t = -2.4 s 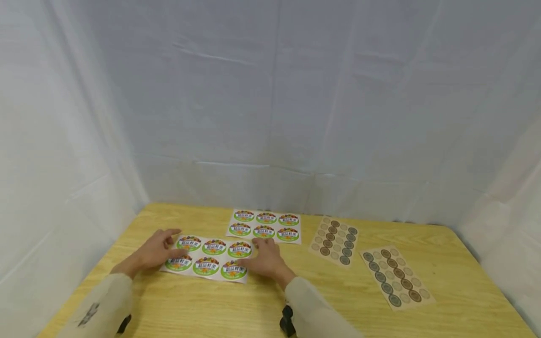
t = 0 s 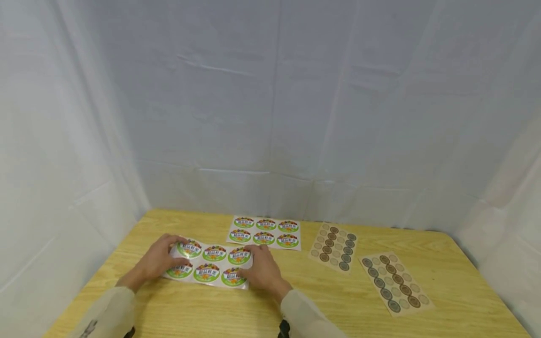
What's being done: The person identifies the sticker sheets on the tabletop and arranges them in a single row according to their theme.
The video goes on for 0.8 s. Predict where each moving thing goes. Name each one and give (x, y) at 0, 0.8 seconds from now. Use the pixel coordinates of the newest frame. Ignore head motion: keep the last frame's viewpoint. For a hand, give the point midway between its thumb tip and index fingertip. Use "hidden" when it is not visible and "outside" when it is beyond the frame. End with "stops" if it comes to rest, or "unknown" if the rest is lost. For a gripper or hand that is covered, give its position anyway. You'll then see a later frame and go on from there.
white sheet of colorful fruit stickers: (211, 263) (199, 265)
left hand: (185, 248) (172, 247)

